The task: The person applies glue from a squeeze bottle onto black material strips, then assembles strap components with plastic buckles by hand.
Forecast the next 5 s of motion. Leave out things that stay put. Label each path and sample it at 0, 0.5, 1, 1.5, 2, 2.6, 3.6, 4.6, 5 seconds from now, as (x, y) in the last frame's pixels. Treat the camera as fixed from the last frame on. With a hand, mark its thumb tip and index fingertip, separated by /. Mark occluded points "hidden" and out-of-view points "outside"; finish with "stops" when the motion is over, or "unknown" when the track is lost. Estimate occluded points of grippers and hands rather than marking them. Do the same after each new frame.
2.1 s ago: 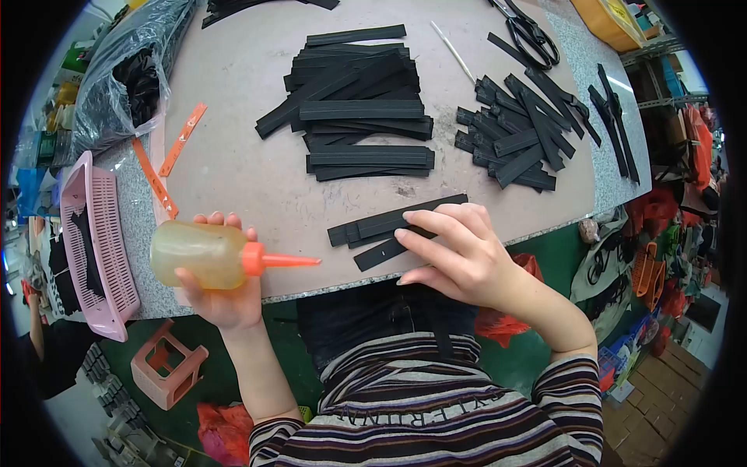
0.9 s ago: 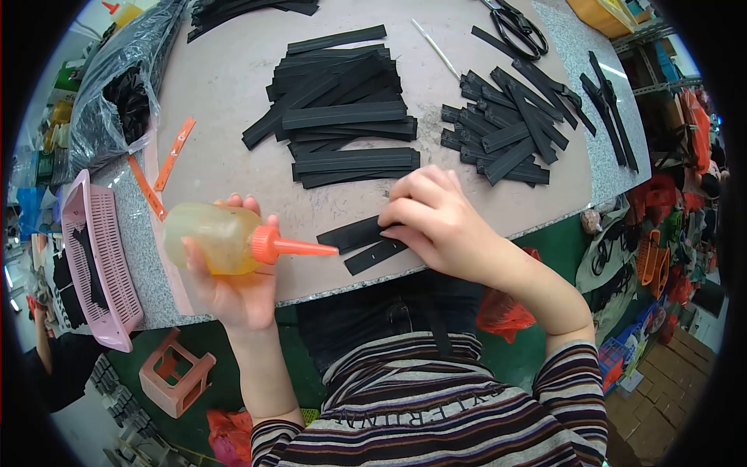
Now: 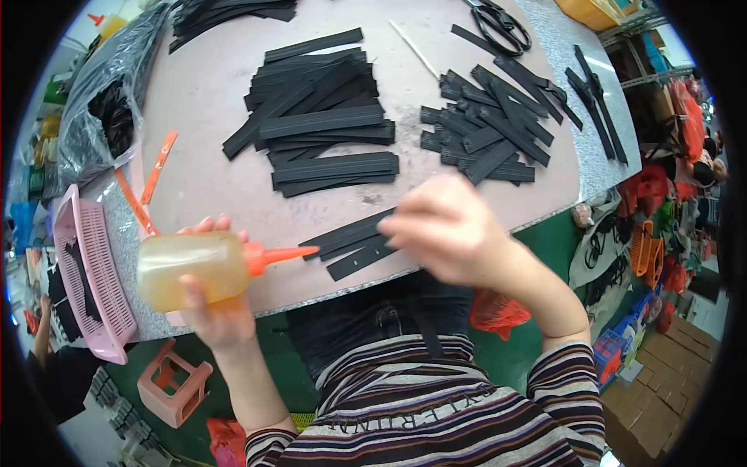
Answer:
glue squeeze bottle with orange nozzle: (203, 269) (235, 260) (240, 260) (242, 261) (210, 277) (215, 271) (171, 272) (208, 294) (205, 294)
black fabric strip: (368, 230) (368, 230) (379, 227) (444, 214) hidden hidden hidden hidden hidden
black fabric strip: hidden hidden hidden (363, 229) (363, 229) (363, 229) (529, 134) hidden hidden
left hand: (177, 281)/(186, 225) (235, 262)/(227, 212) (193, 265)/(239, 221) (193, 268)/(241, 221) (194, 285)/(194, 233) (194, 277)/(197, 227) (140, 284)/(160, 233) (182, 315)/(193, 250) (173, 319)/(190, 250)
right hand: (408, 240)/(400, 229) (382, 260)/(361, 240) (376, 234)/(374, 220) (446, 212)/(452, 208) (374, 265)/(355, 245) (372, 258)/(354, 242) (554, 169)/(552, 146) (381, 274)/(374, 261) (392, 276)/(386, 263)

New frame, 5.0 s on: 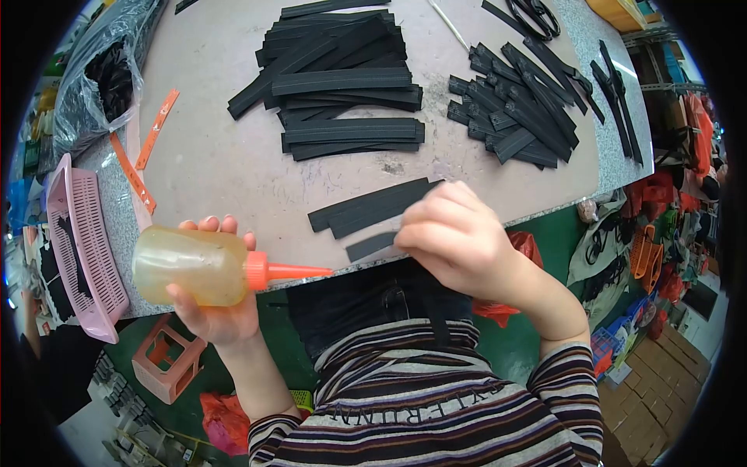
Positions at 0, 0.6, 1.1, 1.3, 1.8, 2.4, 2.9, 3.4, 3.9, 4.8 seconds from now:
glue squeeze bottle with orange nozzle: (201, 267) (256, 261) (220, 265) (200, 254) (216, 240) (234, 247) (221, 259) (195, 242) (203, 241) (172, 244)
black fabric strip with white marks: (388, 242) (411, 227) (411, 227) (418, 232) (549, 142) hidden hidden hidden hidden hidden
black fabric strip: (383, 209) (383, 209) (383, 209) (383, 209) (383, 209) (383, 209) (383, 209) (496, 156) hidden hidden
black fabric strip: (365, 202) (365, 202) (365, 202) (365, 202) (365, 202) (365, 202) (365, 202) (365, 202) (365, 202) (371, 220)
left hand: (164, 297)/(186, 218) (261, 269)/(239, 201) (201, 287)/(205, 215) (157, 280)/(187, 209) (164, 253)/(207, 187) (227, 257)/(218, 196) (204, 270)/(207, 205) (146, 259)/(180, 191) (187, 242)/(184, 192) (141, 267)/(160, 204)
right hand: (411, 254)/(407, 239) (396, 267)/(389, 240) (419, 254)/(415, 232) (421, 246)/(422, 225) (553, 160)/(559, 152) (391, 244)/(377, 216) (396, 242)/(383, 215) (539, 163)/(541, 157) (361, 248)/(350, 219) (405, 223)/(409, 205)

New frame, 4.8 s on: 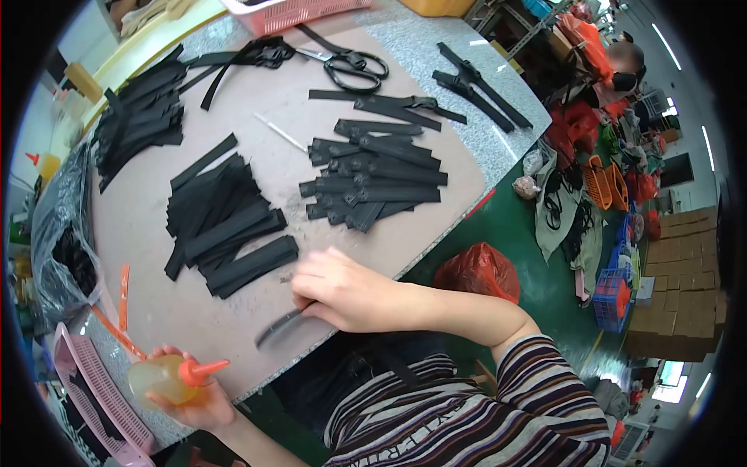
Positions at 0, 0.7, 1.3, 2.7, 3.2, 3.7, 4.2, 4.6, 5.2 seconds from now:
glue squeeze bottle with orange nozzle: (167, 379) (170, 386) (167, 394) (206, 388) (179, 385) (199, 364) (184, 377) (182, 372) (195, 375)
small stack of black strips: (228, 233) (228, 233) (227, 231) (291, 305) stops
black fabric strip: hidden hidden hidden (276, 338) (279, 334) (392, 290) (400, 173) hidden hidden
pile of glue-tipped black strips: (372, 175) (372, 175) (372, 175) (372, 175) (372, 175) (372, 175) (372, 175) (364, 150) (358, 149)
left hand: (151, 398)/(148, 353) (153, 410)/(143, 365) (157, 417)/(146, 375) (206, 392)/(184, 355) (158, 407)/(158, 357) (168, 378)/(185, 338) (164, 391)/(168, 349) (163, 387)/(168, 344) (194, 383)/(173, 344)
right hand: (308, 315)/(302, 302) (331, 247)/(332, 235) (244, 243)/(233, 238) unknown

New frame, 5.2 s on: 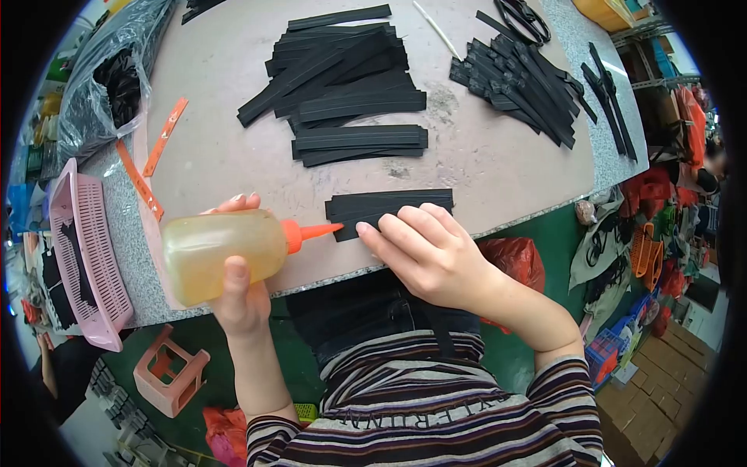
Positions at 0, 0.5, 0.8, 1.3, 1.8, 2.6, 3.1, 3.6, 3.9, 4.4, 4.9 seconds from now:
glue squeeze bottle with orange nozzle: (231, 252) (233, 257) (231, 232) (192, 244) (228, 243) (249, 208) (225, 208) (200, 221) (214, 223) (222, 209) (215, 215)
black fabric strip: (379, 225) (379, 225) (382, 221) (504, 129) stops
black fabric strip: hidden hidden hidden hidden (386, 207) (392, 205) (397, 206) (495, 153) (509, 157) stops
left hand: (228, 262)/(214, 202) (219, 267)/(212, 207) (166, 235)/(224, 183) (153, 268)/(180, 200) (227, 248)/(212, 197) (191, 202)/(244, 160) (174, 201)/(222, 169) (148, 228)/(188, 179) (201, 224)/(200, 170) (212, 200)/(210, 160) (161, 221)/(210, 169)
right hand: (393, 254)/(371, 227) (391, 251)/(374, 227) (396, 230)/(393, 215) (461, 176)/(462, 160) (387, 244)/(356, 219) (399, 224)/(401, 207) (400, 220)/(404, 209) (497, 150)/(506, 139) (394, 238)/(376, 210) (392, 235)/(374, 208) (375, 225)/(366, 200)

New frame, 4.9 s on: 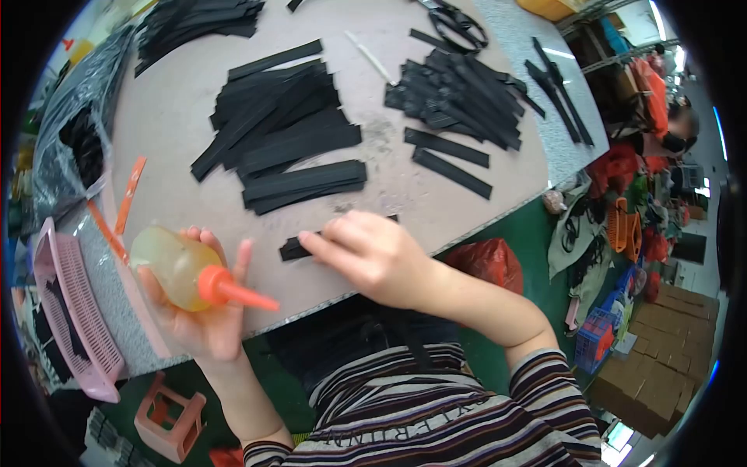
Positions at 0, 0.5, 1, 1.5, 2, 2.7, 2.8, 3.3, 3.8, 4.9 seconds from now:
glue squeeze bottle with orange nozzle: (182, 271) (188, 264) (195, 283) (170, 290) (166, 284) (209, 248) (208, 250) (187, 283) (194, 276) (176, 271)
black fabric strip: (327, 243) (479, 151) (472, 153) stops
black fabric strip: hidden hidden (330, 243) (331, 243) (331, 241) (323, 271) (386, 231) (479, 138) (479, 138) hidden
left hand: (137, 280)/(171, 230) (142, 270)/(170, 230) (187, 282)/(172, 239) (147, 297)/(151, 249) (136, 297)/(152, 246) (163, 253)/(207, 212) (164, 254)/(205, 213) (174, 285)/(165, 234) (194, 275)/(185, 231) (146, 283)/(163, 232)
right hand: (327, 261)/(314, 240) (462, 141)/(466, 123) (343, 269)/(319, 247) (342, 261)/(323, 244) (336, 256)/(331, 242) (348, 260)/(343, 256) (394, 222)/(392, 214) (360, 259)/(336, 243) (350, 270)/(327, 248) (394, 220)/(390, 204)

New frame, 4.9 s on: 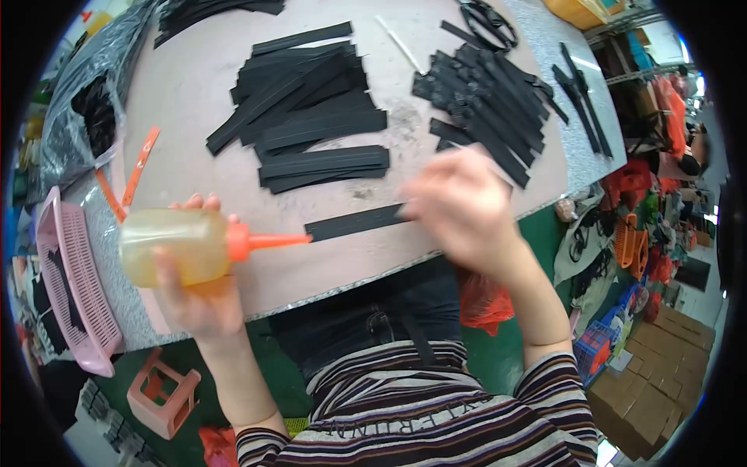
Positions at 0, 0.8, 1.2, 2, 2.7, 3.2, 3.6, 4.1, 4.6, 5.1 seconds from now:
glue squeeze bottle with orange nozzle: (183, 246) (172, 265) (133, 279) (232, 261) (165, 276) (165, 286) (227, 280) (195, 271) (207, 264) (214, 264)
black fabric strip: (361, 221) (346, 220) (513, 93) hidden hidden hidden hidden hidden hidden hidden
small stack of black strips: (324, 167) (324, 167) (324, 167) (324, 167) (324, 167) (348, 231) (342, 232) stops
black fabric strip: hidden hidden hidden (370, 232) (403, 211) (464, 150) (464, 150) (464, 150) hidden hidden
black fabric strip: hidden hidden hidden hidden hidden (354, 240) (363, 238) (361, 238) (485, 179) (482, 164)
left hand: (150, 256)/(172, 205) (152, 274)/(157, 219) (109, 292)/(119, 244) (233, 267)/(218, 208) (137, 289)/(149, 231) (142, 304)/(145, 242) (229, 284)/(204, 224) (164, 293)/(194, 223) (153, 281)/(199, 218) (210, 264)/(203, 212)
right hand: (415, 210)/(413, 194) (371, 226)/(374, 209) (513, 113)/(526, 90) (383, 259)/(366, 236) (393, 223)/(400, 209) (386, 246)/(356, 231) (372, 264)/(359, 244) (368, 252)/(361, 237) (478, 178)/(480, 162) (370, 263)/(353, 239)

